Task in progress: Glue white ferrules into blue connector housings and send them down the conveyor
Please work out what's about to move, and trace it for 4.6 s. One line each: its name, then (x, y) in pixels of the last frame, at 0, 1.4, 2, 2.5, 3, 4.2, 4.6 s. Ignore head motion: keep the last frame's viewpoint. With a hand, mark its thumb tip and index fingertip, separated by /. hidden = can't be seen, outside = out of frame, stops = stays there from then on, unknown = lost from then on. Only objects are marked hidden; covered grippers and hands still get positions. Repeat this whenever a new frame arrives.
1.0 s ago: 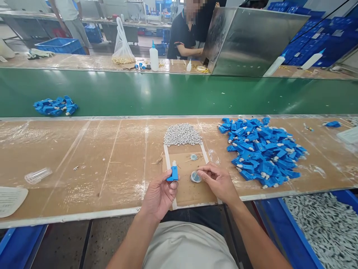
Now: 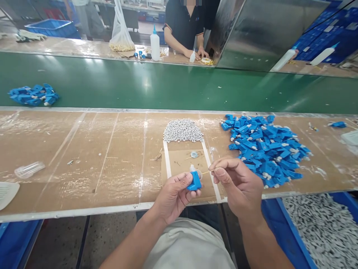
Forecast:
blue connector housing: (194, 181) (191, 183) (176, 183) (162, 180) (170, 179) (186, 173) (186, 174)
left hand: (193, 174)/(199, 178) (190, 180)/(197, 180) (174, 177)/(180, 178) (160, 172)/(166, 174) (160, 171)/(170, 175) (188, 162)/(183, 171) (188, 164)/(186, 172)
right hand: (218, 169)/(216, 171) (216, 169)/(214, 171) (194, 145)/(192, 147) (177, 144)/(179, 151) (176, 145)/(180, 148) (199, 166)/(193, 169) (203, 170)/(190, 171)

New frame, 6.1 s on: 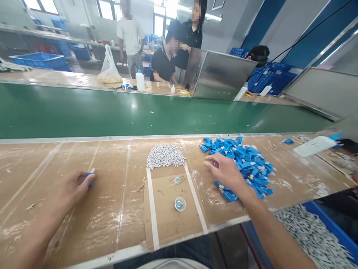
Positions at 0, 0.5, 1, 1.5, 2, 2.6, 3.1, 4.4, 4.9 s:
blue connector housing: (89, 178) (84, 184) stops
blue connector housing: hidden (202, 149) (173, 188) (153, 200) (157, 206) (177, 216) (175, 219) (151, 214) (144, 215)
left hand: (97, 174)/(91, 179) (165, 210)/(169, 208) (174, 183)/(176, 178) (154, 196)/(154, 187) (156, 200)/(158, 196) (175, 206)/(185, 213) (175, 209)/(184, 216) (148, 207)/(155, 206) (143, 207)/(151, 206)
right hand: (205, 163)/(204, 161) (202, 152)/(206, 154) (178, 200)/(179, 185) (182, 201)/(182, 203) (185, 206)/(182, 212) (198, 203)/(194, 203) (191, 206)/(188, 208) (158, 174)/(156, 177) (155, 173)/(156, 178)

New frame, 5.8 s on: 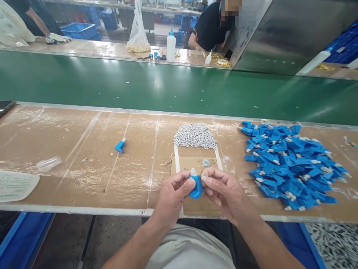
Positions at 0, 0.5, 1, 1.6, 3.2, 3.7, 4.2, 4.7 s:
blue connector housing: (195, 185) (198, 190) (199, 191) (198, 196) (101, 140) stops
blue connector housing: hidden hidden hidden hidden (245, 126) (223, 170) (194, 174) (192, 176)
small white ferrule: (202, 179) (208, 182) (206, 186) hidden hidden hidden hidden hidden
left hand: (196, 180)/(202, 179) (200, 179)/(199, 188) (199, 181)/(199, 187) (201, 187)/(201, 193) (135, 154)/(133, 145) (225, 174)/(230, 160) (197, 172)/(197, 169) (195, 172)/(197, 172)
right hand: (205, 177)/(203, 182) (213, 182)/(210, 184) (213, 187)/(208, 189) (213, 193)/(202, 193) (241, 129)/(241, 127) (231, 174)/(215, 165) (212, 180)/(210, 180) (216, 184)/(212, 187)

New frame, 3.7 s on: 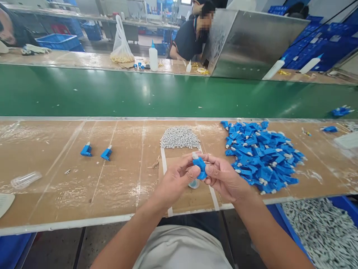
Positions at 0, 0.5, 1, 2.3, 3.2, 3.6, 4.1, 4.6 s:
blue connector housing: (199, 167) (177, 174) (175, 176) (181, 183) (169, 178) (162, 174) (162, 173) (175, 169)
thin wooden glue stick: hidden (194, 179) (195, 182) (192, 179) (193, 158) hidden hidden hidden
left hand: (200, 169)/(205, 157) (179, 171)/(180, 169) (178, 172)/(181, 172) (187, 179)/(196, 185) (171, 175)/(178, 175) (168, 173)/(176, 173) (166, 171)/(173, 171) (180, 166)/(188, 170)
right hand: (204, 169)/(194, 163) (195, 178)/(195, 179) (199, 181)/(196, 184) (198, 180)/(195, 179) (196, 160)/(193, 161) (174, 149)/(173, 152) (173, 147)/(175, 152) (190, 167)/(189, 172)

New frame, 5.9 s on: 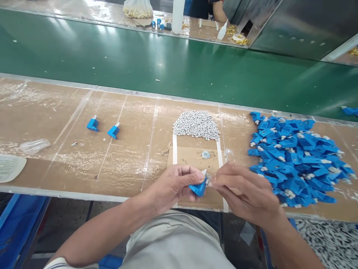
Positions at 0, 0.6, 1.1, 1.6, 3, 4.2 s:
blue connector housing: (198, 186) (206, 190) (94, 117) (105, 126) stops
blue connector housing: hidden hidden hidden hidden (195, 156) (199, 178)
thin wooden glue stick: hidden hidden hidden hidden (217, 167) (224, 179)
left hand: (206, 175)/(202, 185) (220, 184)/(212, 190) (99, 113)/(97, 117) (157, 146)/(153, 140) (204, 160)/(200, 153) (201, 170)/(209, 179)
right hand: (215, 185)/(211, 185) (220, 186)/(207, 176) (228, 177)/(221, 172) (265, 129)/(255, 124) (222, 171)/(218, 165) (241, 178)/(238, 177)

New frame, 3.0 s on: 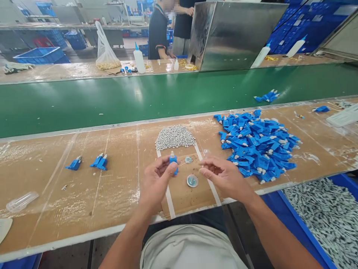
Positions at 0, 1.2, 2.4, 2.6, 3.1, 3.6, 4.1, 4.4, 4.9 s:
blue connector housing: (173, 164) (182, 182) (184, 186) (176, 185) (169, 187) (168, 187) (167, 186) (174, 185) (184, 182)
thin wooden glue stick: (196, 168) (200, 175) (189, 178) (196, 174) hidden hidden hidden hidden hidden
small white ferrule: hidden hidden hidden hidden hidden hidden (189, 161) (200, 169) (201, 173)
left hand: (179, 164)/(178, 160) (182, 175)/(191, 180) (183, 180)/(193, 186) (174, 178)/(183, 183) (166, 180)/(175, 183) (165, 179)/(174, 186) (165, 179)/(174, 183) (173, 179)/(181, 182) (181, 174)/(191, 178)
right hand: (199, 170)/(197, 166) (210, 170)/(209, 171) (196, 178)/(193, 178) (202, 172)/(201, 173) (187, 153)/(186, 156) (172, 149)/(172, 152) (191, 161)/(190, 161) (202, 169)/(198, 171) (201, 174)/(200, 172)

